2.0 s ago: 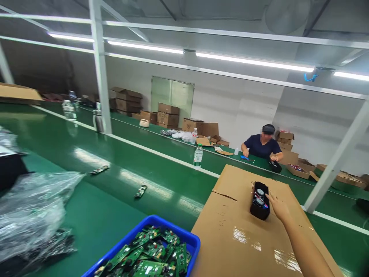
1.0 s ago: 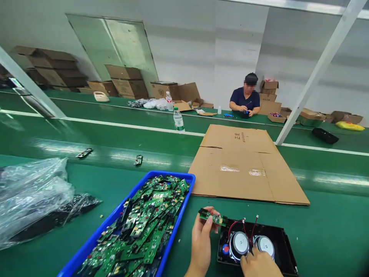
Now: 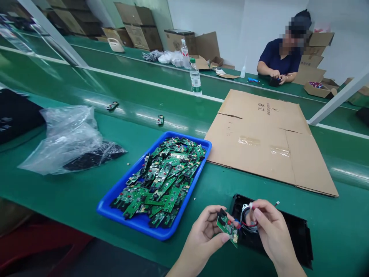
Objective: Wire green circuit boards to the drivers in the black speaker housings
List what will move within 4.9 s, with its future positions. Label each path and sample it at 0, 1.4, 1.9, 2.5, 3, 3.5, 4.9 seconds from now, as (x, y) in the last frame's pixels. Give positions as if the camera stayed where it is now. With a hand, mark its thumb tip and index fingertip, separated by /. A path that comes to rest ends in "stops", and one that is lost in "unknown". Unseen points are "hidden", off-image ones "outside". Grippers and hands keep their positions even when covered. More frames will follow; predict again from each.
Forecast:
small green circuit board: (228, 227) (231, 228) (231, 228) (252, 235) (253, 224) (254, 227) (256, 229)
left hand: (227, 231)/(226, 211) (232, 238)/(233, 219) (233, 242)/(237, 229) (256, 240)/(253, 227) (254, 228)/(253, 216) (254, 233)/(257, 219) (254, 233)/(261, 222)
right hand: (254, 210)/(250, 210) (243, 230)/(237, 232) (239, 229)/(232, 232) (266, 215)/(263, 223) (267, 227)/(263, 224) (265, 229)/(257, 229) (274, 209)/(272, 206)

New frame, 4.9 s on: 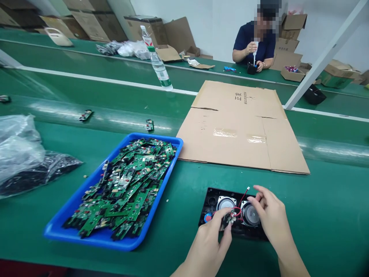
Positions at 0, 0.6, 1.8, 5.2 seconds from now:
small green circuit board: (149, 125) (149, 125) (149, 125) (196, 198)
left hand: (227, 224)/(234, 211) (225, 222)/(228, 212) (226, 227)/(237, 217) (191, 194)/(192, 195)
right hand: (247, 197)/(249, 193) (240, 208)/(234, 213) (235, 218)/(229, 211) (225, 205)/(224, 206)

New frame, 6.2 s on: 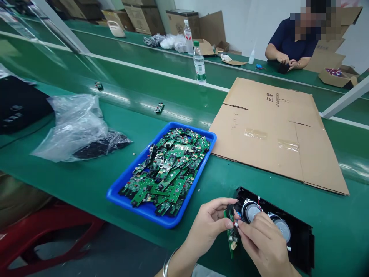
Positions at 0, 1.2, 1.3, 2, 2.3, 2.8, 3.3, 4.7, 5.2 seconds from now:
small green circuit board: (232, 229) (223, 230) (223, 232) (254, 226) (254, 226) (258, 230) (260, 235) (260, 230) (252, 226)
left hand: (236, 224)/(238, 202) (225, 237)/(229, 222) (226, 242)/(230, 226) (258, 233)/(255, 220) (255, 232)/(255, 220) (256, 231)/(266, 227) (259, 234)/(270, 234) (257, 235)/(261, 230) (252, 226)/(257, 219)
right hand: (243, 226)/(236, 227) (265, 208)/(261, 211) (260, 208)/(258, 207) (279, 232)/(272, 233) (269, 231)/(265, 238) (266, 232)/(262, 236) (268, 231)/(259, 224) (271, 231)/(267, 233) (278, 230)/(272, 225)

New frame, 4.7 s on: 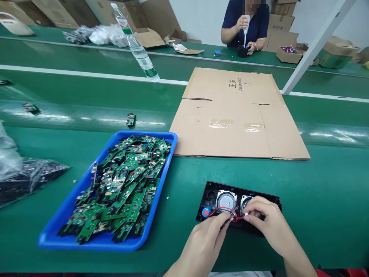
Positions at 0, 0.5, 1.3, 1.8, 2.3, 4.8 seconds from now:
small green circuit board: (230, 218) (224, 216) (225, 213) (225, 216) (227, 218) hidden
left hand: (226, 224)/(232, 217) (225, 215)/(228, 208) (226, 209)/(225, 206) (227, 213)/(231, 212) (228, 218)/(232, 216) (203, 160)/(203, 159)
right hand: (245, 214)/(242, 217) (251, 211)/(247, 206) (238, 207)/(235, 207) (238, 208)/(235, 211) (239, 211)/(232, 204) unknown

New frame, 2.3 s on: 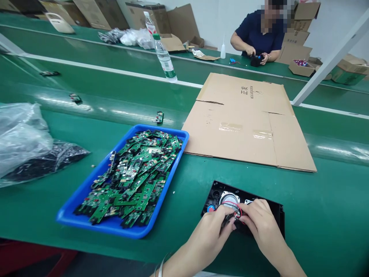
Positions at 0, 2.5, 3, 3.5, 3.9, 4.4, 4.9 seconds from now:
black speaker housing with two drivers: (256, 60) hidden (243, 211) stops
small green circuit board: (160, 117) (160, 117) (165, 112) (164, 208) (166, 237) (123, 236) (95, 253)
left hand: (231, 220)/(235, 218) (210, 160)/(210, 160) (184, 117)/(181, 116) (186, 193)/(188, 183) (196, 224)/(198, 209) (172, 220)/(171, 216) (149, 216)/(167, 204)

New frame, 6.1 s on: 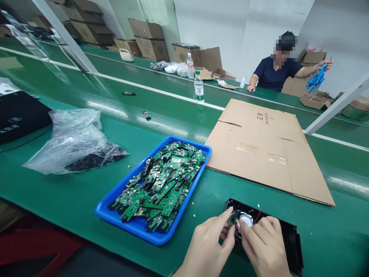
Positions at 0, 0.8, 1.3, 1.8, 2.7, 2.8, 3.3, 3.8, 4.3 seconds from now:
small green circuit board: (234, 221) (234, 232) (235, 237) (243, 261) (253, 233) (253, 234) (252, 236) (251, 236) (248, 232)
left hand: (231, 226)/(234, 208) (244, 247)/(237, 238) (240, 254)/(237, 239) (248, 274)/(241, 254) (250, 239)/(250, 231) (252, 240)/(251, 232) (252, 241)/(253, 235) (250, 239)/(255, 235) (249, 234)/(252, 231)
right hand: (245, 229)/(239, 225) (243, 237)/(237, 230) (242, 239)/(236, 233) (273, 252)/(256, 259) (260, 237)/(254, 245) (257, 238)/(253, 246) (256, 238)/(254, 249) (257, 235)/(254, 242) (259, 233)/(249, 230)

